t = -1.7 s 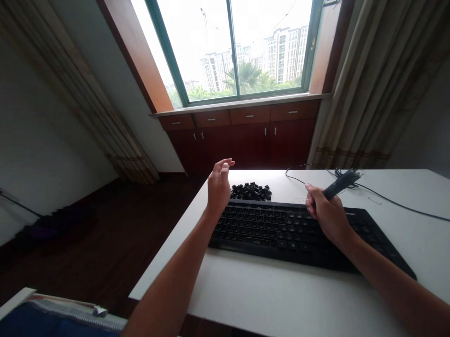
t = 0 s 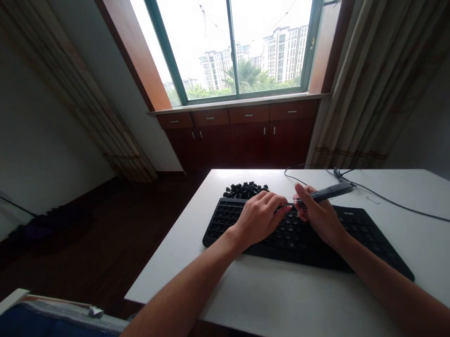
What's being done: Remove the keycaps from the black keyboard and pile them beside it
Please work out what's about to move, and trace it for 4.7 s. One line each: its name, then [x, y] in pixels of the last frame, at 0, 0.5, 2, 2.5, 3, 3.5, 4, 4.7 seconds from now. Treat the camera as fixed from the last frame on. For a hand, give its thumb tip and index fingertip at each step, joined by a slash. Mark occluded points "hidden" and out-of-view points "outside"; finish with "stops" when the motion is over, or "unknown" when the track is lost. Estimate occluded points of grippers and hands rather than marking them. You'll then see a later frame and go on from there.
dark gray keycap puller: [325, 194] [322, 196] [314, 198] [316, 197] [312, 197] [312, 197] [317, 196] [318, 197]
left hand: [289, 209]/[288, 205] [291, 211]/[287, 207] [290, 212]/[285, 207] [289, 212]/[283, 212] [289, 215]/[286, 213] [287, 210]/[285, 206] [286, 210]/[284, 196] [288, 211]/[287, 207]
right hand: [297, 186]/[298, 200] [318, 177]/[299, 198] [311, 180]/[294, 201] [311, 179]/[294, 201] [306, 183]/[291, 203] [304, 182]/[290, 201] [318, 178]/[293, 199] [323, 178]/[294, 203]

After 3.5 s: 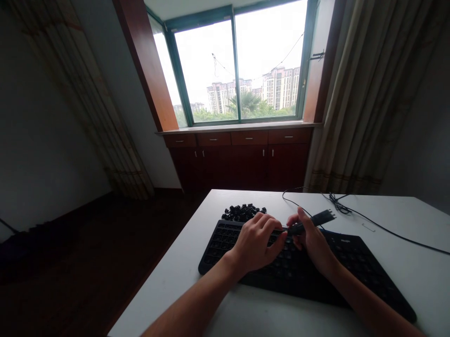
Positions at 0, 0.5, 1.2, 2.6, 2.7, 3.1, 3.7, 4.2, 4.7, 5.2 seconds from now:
dark gray keycap puller: [308, 224] [312, 223] [313, 224] [330, 215] [332, 214] [330, 208] [314, 219] [298, 231] [301, 231] [297, 231]
left hand: [285, 237]/[282, 232] [284, 237]/[282, 222] [285, 238]/[285, 234] [289, 246]/[287, 241] [290, 246]/[287, 241] [301, 260]/[298, 244] [282, 275]/[278, 246] [285, 285]/[281, 270] [283, 281]/[283, 272] [282, 280]/[282, 273]
right hand: [300, 208]/[288, 227] [313, 205]/[291, 225] [317, 205]/[291, 229] [308, 202]/[311, 216] [313, 200]/[317, 214] [311, 201]/[320, 217] [298, 210]/[294, 218] [284, 222]/[290, 247] [289, 222]/[295, 252] [282, 224]/[290, 248]

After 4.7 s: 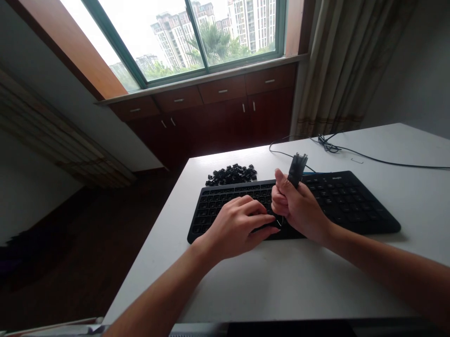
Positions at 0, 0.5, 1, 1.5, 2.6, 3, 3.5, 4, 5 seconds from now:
dark gray keycap puller: [293, 179] [289, 181] [287, 185] [284, 195] [260, 211] [248, 208] [244, 206] [245, 212] [278, 168]
left hand: [277, 232]/[276, 222] [275, 231]/[275, 224] [274, 233]/[273, 223] [281, 242]/[263, 197] unknown
right hand: [278, 172]/[288, 202] [270, 176]/[282, 200] [269, 182]/[277, 204] [265, 196]/[270, 211] [250, 219]/[245, 210] [247, 221]/[238, 220] [250, 218]/[238, 209] [253, 221]/[240, 202] [278, 170]/[266, 182]

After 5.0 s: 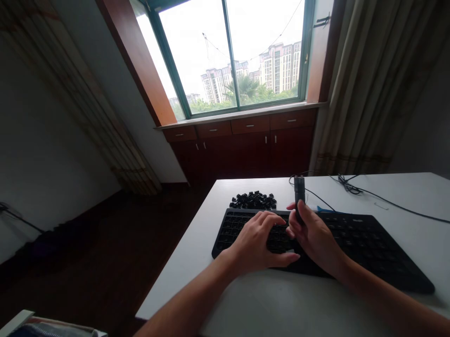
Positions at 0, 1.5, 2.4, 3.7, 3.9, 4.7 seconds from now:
dark gray keycap puller: [300, 200] [308, 199] [300, 201] [306, 210] [302, 212] [302, 214]
left hand: [297, 260]/[286, 225] [246, 205]/[249, 203] [291, 237]/[288, 233] [292, 250]/[291, 246] [291, 249]/[291, 246] [294, 251]/[284, 248]
right hand: [299, 202]/[288, 211] [308, 199]/[296, 209] [294, 208]/[293, 215] [295, 205]/[297, 222] [291, 207]/[292, 222] [289, 215]/[295, 229]

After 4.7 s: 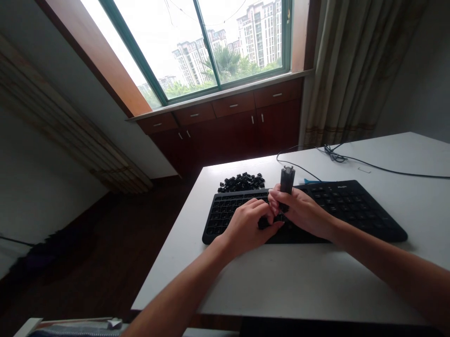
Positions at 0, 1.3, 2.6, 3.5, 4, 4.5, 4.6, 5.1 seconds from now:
dark gray keycap puller: [285, 189] [278, 195] [305, 175] [309, 173] [296, 177] [288, 179] [288, 180] [286, 182]
left hand: [281, 225]/[271, 224] [281, 219]/[271, 189] [293, 237]/[283, 201] [242, 184]/[242, 181] [251, 186]/[250, 185] [278, 217]/[281, 214] stops
right hand: [271, 192]/[279, 204] [264, 205]/[271, 220] [284, 182]/[295, 199] [285, 181]/[295, 196] [277, 186]/[288, 203] [272, 190]/[281, 204] [271, 192]/[280, 203] [272, 196]/[280, 207]

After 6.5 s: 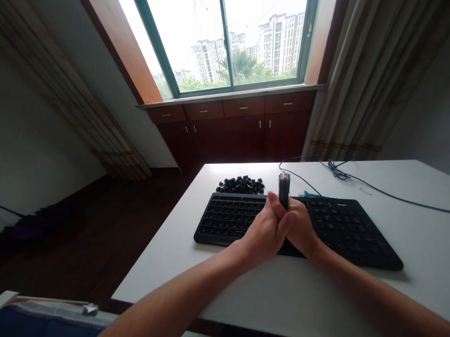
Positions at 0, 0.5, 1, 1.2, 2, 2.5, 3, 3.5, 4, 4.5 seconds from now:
dark gray keycap puller: [284, 195] [310, 184] [314, 184] [314, 184] [313, 183] [306, 183] [300, 182] [284, 179] [290, 182] [287, 183]
left hand: [294, 214]/[290, 197] [297, 237]/[286, 200] [280, 239]/[271, 229] [276, 231]/[270, 224] [254, 196]/[260, 194] [274, 217]/[278, 210] [281, 208]/[285, 208] [276, 216]/[283, 212] stops
right hand: [269, 197]/[278, 215] [291, 182]/[292, 209] [296, 180]/[295, 205] [297, 181]/[294, 205] [295, 180]/[293, 205] [289, 187]/[291, 203] [284, 188]/[288, 205] [275, 187]/[282, 200] [282, 191]/[285, 205] [281, 193]/[285, 206]

